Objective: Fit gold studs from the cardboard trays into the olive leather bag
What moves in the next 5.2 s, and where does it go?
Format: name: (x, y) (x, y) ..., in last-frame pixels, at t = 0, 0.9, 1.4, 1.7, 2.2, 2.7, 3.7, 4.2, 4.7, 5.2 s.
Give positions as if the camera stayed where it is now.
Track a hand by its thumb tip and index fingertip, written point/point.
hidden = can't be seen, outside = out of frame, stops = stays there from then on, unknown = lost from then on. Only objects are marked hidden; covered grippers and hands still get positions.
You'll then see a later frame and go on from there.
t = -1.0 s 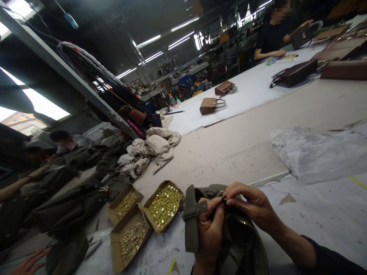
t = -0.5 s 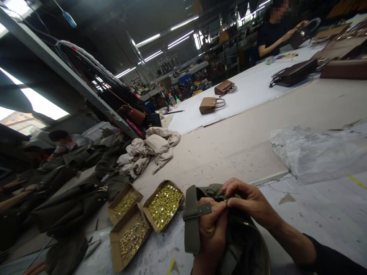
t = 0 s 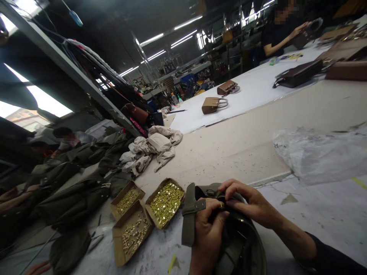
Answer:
olive leather bag: (232, 233) (222, 241) (226, 238) (229, 241) (225, 240) (228, 238) (232, 224) (235, 223) (232, 228) (233, 227)
small gold stud: (222, 205) (210, 204) (210, 198) (211, 196) (211, 196) hidden hidden hidden hidden hidden
left hand: (222, 211)/(223, 208) (208, 208)/(212, 207) (210, 201)/(213, 199) (212, 198)/(213, 198) (210, 195)/(212, 197) (211, 193)/(213, 194) (217, 195)/(213, 197) unknown
right hand: (229, 202)/(230, 203) (218, 184)/(219, 185) (215, 182)/(215, 185) (220, 193)/(213, 192) (219, 186)/(211, 181) (215, 181)/(211, 178) (219, 181)/(214, 181) (219, 182)/(214, 180) (219, 182)/(216, 183) (219, 183)/(216, 183)

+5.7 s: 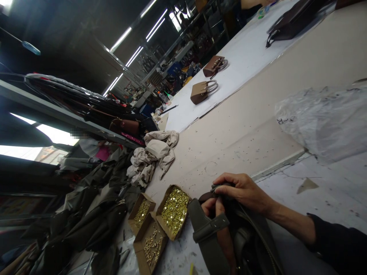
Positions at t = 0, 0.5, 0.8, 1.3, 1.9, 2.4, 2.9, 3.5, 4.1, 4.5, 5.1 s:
olive leather bag: (241, 238) (241, 238) (241, 239) (241, 239) (240, 238) (240, 239) (241, 240) (241, 243) (236, 245) (236, 239) (233, 236)
left hand: (217, 199)/(214, 203) (215, 199)/(212, 203) (214, 199)/(213, 203) (216, 200)/(213, 203) (215, 203)/(209, 196) (216, 202)/(210, 196) (216, 201)/(209, 194) (208, 204)/(202, 200) (210, 202)/(214, 200) (212, 201)/(213, 202) (211, 204)/(212, 198)
right hand: (217, 189)/(215, 189) (218, 191)/(213, 190) (217, 192)/(214, 190) (217, 193)/(213, 191) (218, 192)/(214, 191) (218, 191)/(214, 191) (217, 195)/(213, 194) (225, 204)/(213, 197) (224, 199)/(212, 192) (226, 196)/(213, 189) (225, 200)/(215, 195)

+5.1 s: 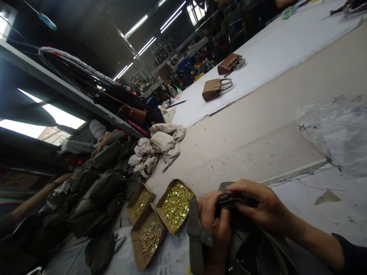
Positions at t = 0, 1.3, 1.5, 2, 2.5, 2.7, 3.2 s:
olive leather bag: (247, 238) (234, 224) (236, 230) (238, 241) (237, 241) (237, 239) (236, 238)
left hand: (222, 202)/(223, 196) (227, 215)/(226, 208) (227, 216)/(226, 210) (222, 208)/(223, 201) (226, 188)/(229, 183) (229, 184)/(229, 180) (228, 187)/(227, 184)
right hand: (237, 200)/(228, 193) (235, 217)/(232, 210) (237, 221)/(231, 212) (236, 207)/(228, 201) (233, 191)/(230, 185) (233, 186)/(229, 181) (230, 185)/(230, 183)

